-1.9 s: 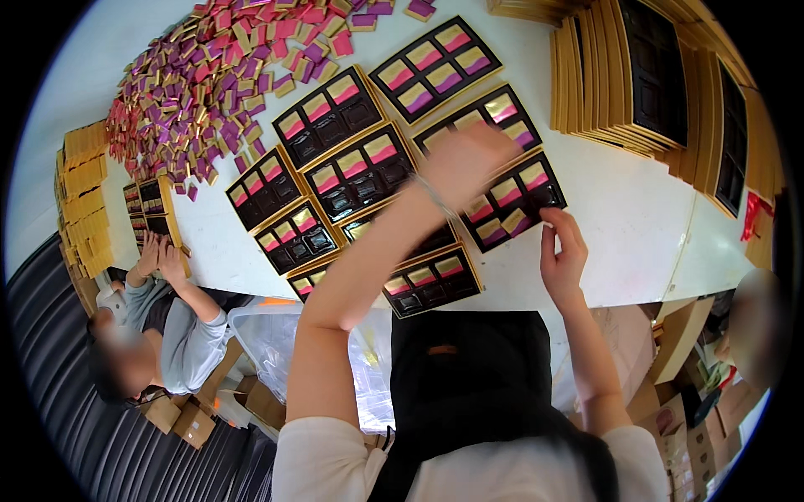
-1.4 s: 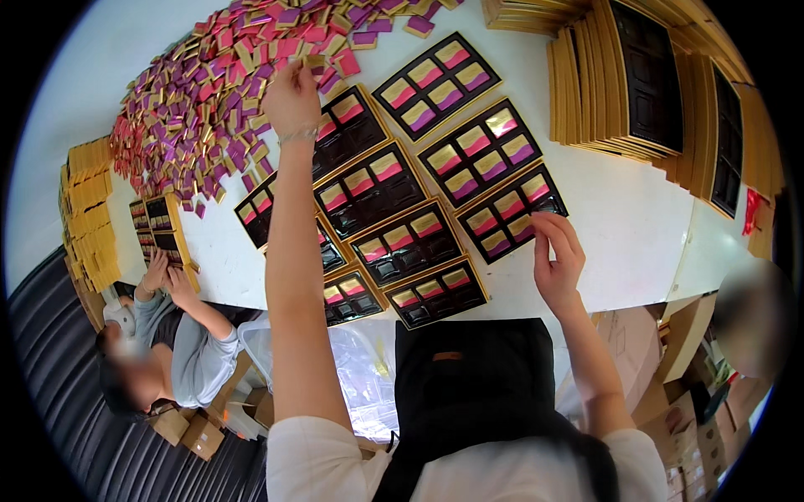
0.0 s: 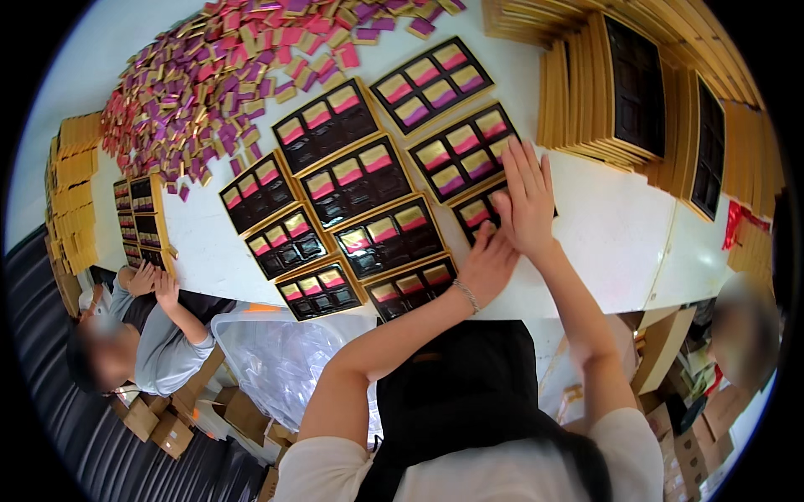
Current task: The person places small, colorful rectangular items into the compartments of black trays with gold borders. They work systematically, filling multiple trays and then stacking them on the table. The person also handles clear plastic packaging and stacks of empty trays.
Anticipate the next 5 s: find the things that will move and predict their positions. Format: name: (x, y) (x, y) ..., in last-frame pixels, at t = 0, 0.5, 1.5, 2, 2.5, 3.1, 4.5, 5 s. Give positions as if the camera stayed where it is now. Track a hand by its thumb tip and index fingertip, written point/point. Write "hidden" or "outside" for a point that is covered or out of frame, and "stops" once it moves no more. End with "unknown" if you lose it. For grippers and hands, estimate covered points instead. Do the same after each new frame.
purple and gold chocolate: hidden (327, 74) (274, 90) (304, 147) stops
purple and gold chocolate: hidden (364, 35) (366, 66) (328, 138) stops
purple and gold chocolate: hidden hidden hidden hidden hidden (279, 99) hidden (339, 208)
purple and gold chocolate: hidden hidden hidden hidden hidden (337, 78) (379, 119) hidden
left hand: (510, 268)/(518, 240) (321, 79)/(339, 72) (279, 106)/(280, 86) (325, 174)/(309, 147) (313, 149)/(306, 132) (283, 107)/(280, 96) (378, 239)/(356, 207) (254, 156)/(239, 153)
right hand: (494, 187)/(506, 149) (383, 44)/(370, 37) (371, 64)/(359, 57) (350, 161)/(337, 137) (347, 161)/(336, 138) (334, 86)/(326, 76) (384, 157)/(365, 124) (269, 127)/(257, 120)

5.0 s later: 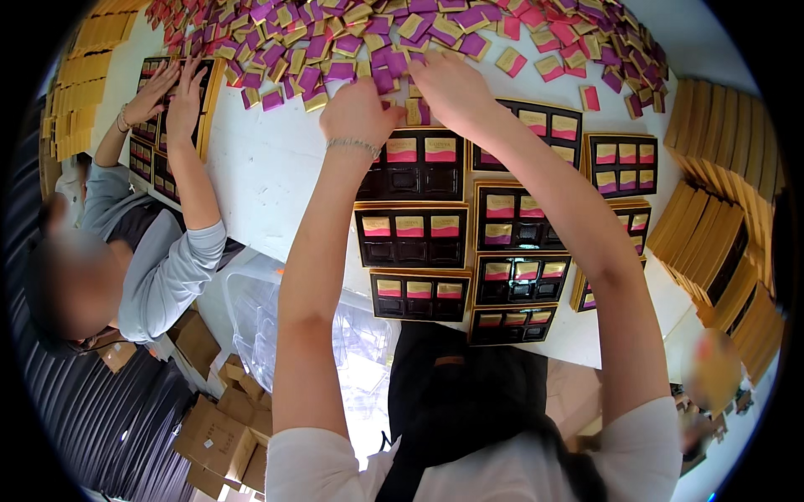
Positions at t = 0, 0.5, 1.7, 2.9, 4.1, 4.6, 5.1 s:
purple and gold chocolate: (392, 108) (429, 146) (534, 235) stops
purple and gold chocolate: (416, 60) (495, 127) (555, 226) (561, 234) stops
purple and gold chocolate: hidden hidden hidden (402, 98) hidden (495, 291) (495, 291)
purple and gold chocolate: hidden hidden hidden (448, 73) (521, 289) stops
purple and gold chocolate: hidden hidden hidden hidden hidden (613, 69) (508, 215)
purple and gold chocolate: hidden hidden hidden hidden hidden (623, 81) (597, 251)
left hand: (393, 108)/(368, 92) (428, 156)/(424, 138) (522, 233)/(511, 223) (422, 113)/(404, 99) (496, 308)/(507, 275) (603, 84)/(613, 74) (500, 188)/(497, 175)
right hand: (435, 87)/(422, 70) (500, 131)/(498, 115) (552, 246)/(564, 226) (456, 71)/(458, 49) (535, 294)/(544, 266) (615, 98)/(621, 90) (601, 242)/(598, 228)

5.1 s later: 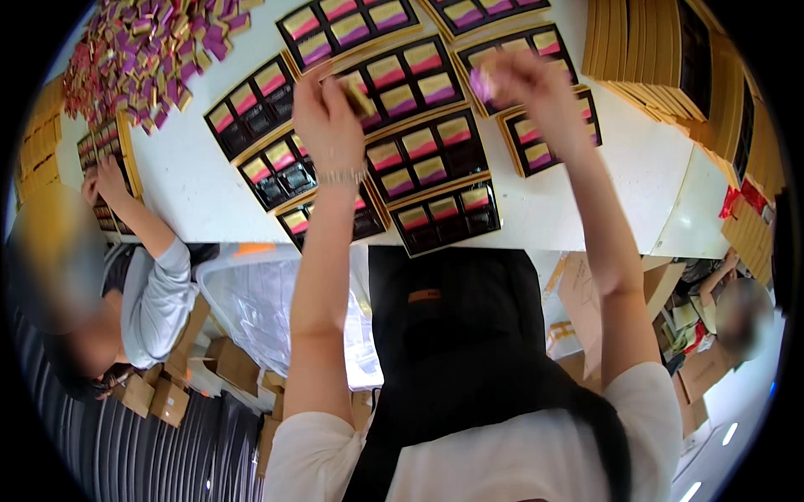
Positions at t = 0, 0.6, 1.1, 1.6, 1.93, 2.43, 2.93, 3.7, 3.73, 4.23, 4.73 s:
purple and gold chocolate: (356, 98) (421, 235) (428, 232) (424, 241) stops
purple and gold chocolate: (482, 84) (445, 234) (448, 232) stops
purple and gold chocolate: hidden hidden hidden hidden outside (479, 58) (481, 225) stops
purple and gold chocolate: hidden hidden hidden hidden outside outside (470, 153) (456, 160) stops
left hand: (333, 78)/(333, 69) (395, 234)/(396, 236) (415, 226)/(407, 240) (396, 217)/(381, 228) outside outside (467, 241)/(476, 225) (474, 244)/(485, 218) (474, 244)/(485, 218) outside outside
right hand: (488, 76)/(478, 64) (459, 236)/(446, 229) (460, 254)/(447, 226) (522, 58)/(525, 31) outside outside (481, 151)/(474, 143) (465, 204)/(460, 157) (463, 204)/(459, 157) outside outside

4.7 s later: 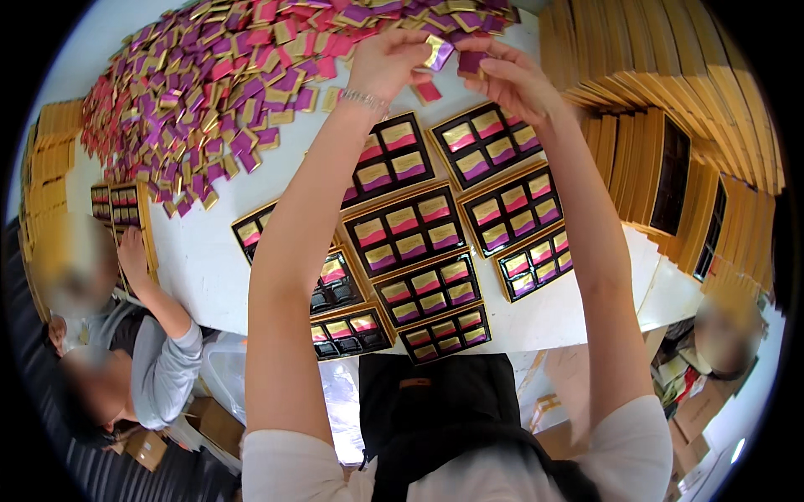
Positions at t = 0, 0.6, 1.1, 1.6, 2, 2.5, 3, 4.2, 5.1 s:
purple and gold chocolate: (437, 53) (263, 258) (247, 266) stops
purple and gold chocolate: (471, 64) (280, 249) (261, 264) hidden hidden hidden (261, 265) stops
handful of purple and gold chocolates: hidden hidden hidden (463, 25) (447, 44) (318, 129) (265, 194) (334, 256) (336, 294)
left hand: (428, 44)/(427, 38) (263, 251)/(260, 245) (281, 262)/(273, 252) (294, 258)/(300, 231) (323, 280)/(300, 233) (275, 227)/(253, 196) (264, 229)/(262, 217) (300, 254)/(309, 245) (295, 308)/(283, 302)
right hand: (479, 61)/(457, 46) (293, 231)/(289, 226) (289, 260)/(285, 250) (457, 39)/outside (444, 37)/(436, 19) (329, 120)/(315, 102) (268, 188)/(266, 172) (357, 270)/(340, 265) (329, 301)/(334, 300)

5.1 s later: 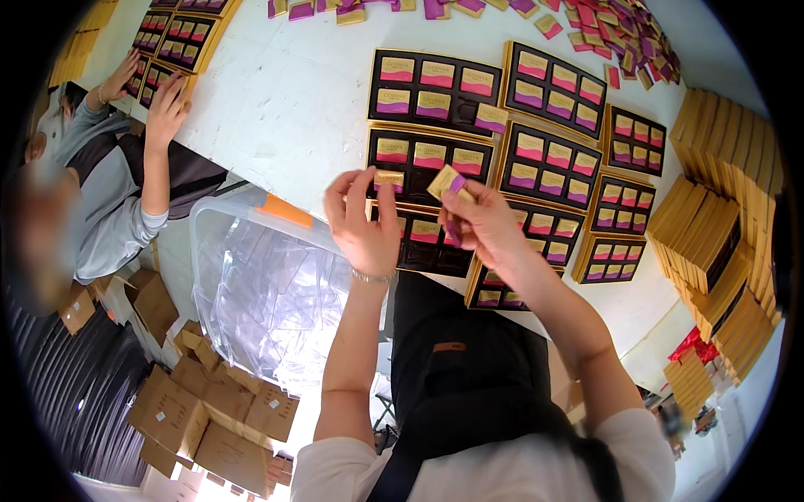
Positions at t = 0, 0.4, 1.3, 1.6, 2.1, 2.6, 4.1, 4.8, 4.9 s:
handful of purple and gold chocolates: (451, 191) (471, 206) hidden hidden (436, 189) stops
purple and gold chocolate: hidden hidden hidden hidden hidden hidden (402, 261) (376, 246) (375, 246)
left hand: (388, 183)/(378, 169) (413, 180)/(424, 169) (476, 240)/(460, 181) (461, 244)/(464, 199) (411, 217)/(411, 174) (436, 242)/(432, 187) (394, 260)/(390, 253) (370, 244)/(352, 236) (368, 246)/(351, 238)
right hand: (443, 192)/(441, 196) (469, 202)/(464, 202) (478, 155)/(478, 104) (463, 152)/(466, 102) (469, 182)/(462, 149) (461, 225)/(457, 189) (444, 255)/(434, 245) (621, 63)/(633, 45) (608, 57)/(622, 35)

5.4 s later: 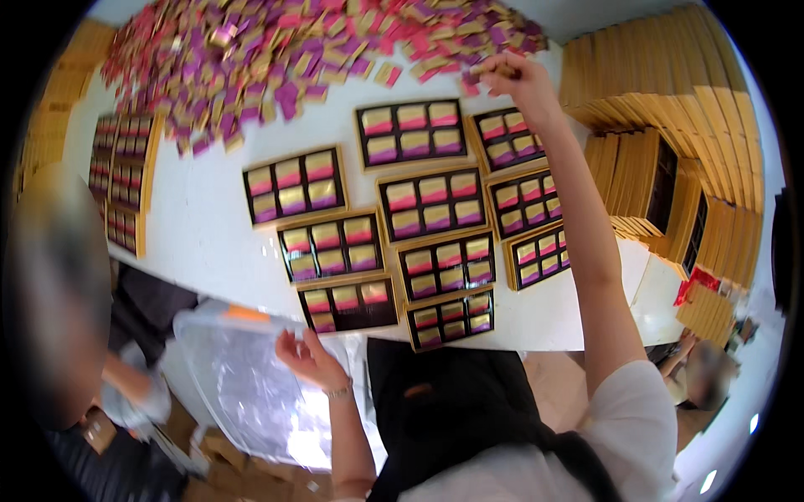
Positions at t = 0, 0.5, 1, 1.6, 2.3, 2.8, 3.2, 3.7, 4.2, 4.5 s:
purple and gold chocolate: (477, 75) (364, 306) (350, 313) hidden hidden hidden hidden hidden hidden hidden
purple and gold chocolate: (498, 73) (387, 294) (381, 314) (375, 314) hidden hidden hidden hidden (370, 295) hidden
clear plastic lid: hidden hidden hidden hidden hidden hidden (240, 432) (228, 447) (352, 20) hidden
clear plastic lid: hidden hidden hidden hidden hidden hidden (257, 392) (418, 418) (554, 382) (546, 327)
left hand: (304, 331)/(285, 330) (356, 310)/(338, 289) (347, 317)/(340, 307) (355, 321)/(355, 302) (295, 397)/(254, 396) (282, 389)/(259, 374) (256, 424)/(249, 423) (249, 467)/(247, 477) (326, 43)/(328, 35) (455, 179)/(428, 146)
right hand: (484, 81)/(481, 72) (403, 278)/(383, 260) (390, 321)/(387, 303) (387, 348)/(377, 311) (370, 353)/(339, 340) (269, 347)/(243, 354) (266, 383)/(246, 388) (449, 404)/(420, 370) (567, 363)/(563, 341) (568, 318)/(577, 295)

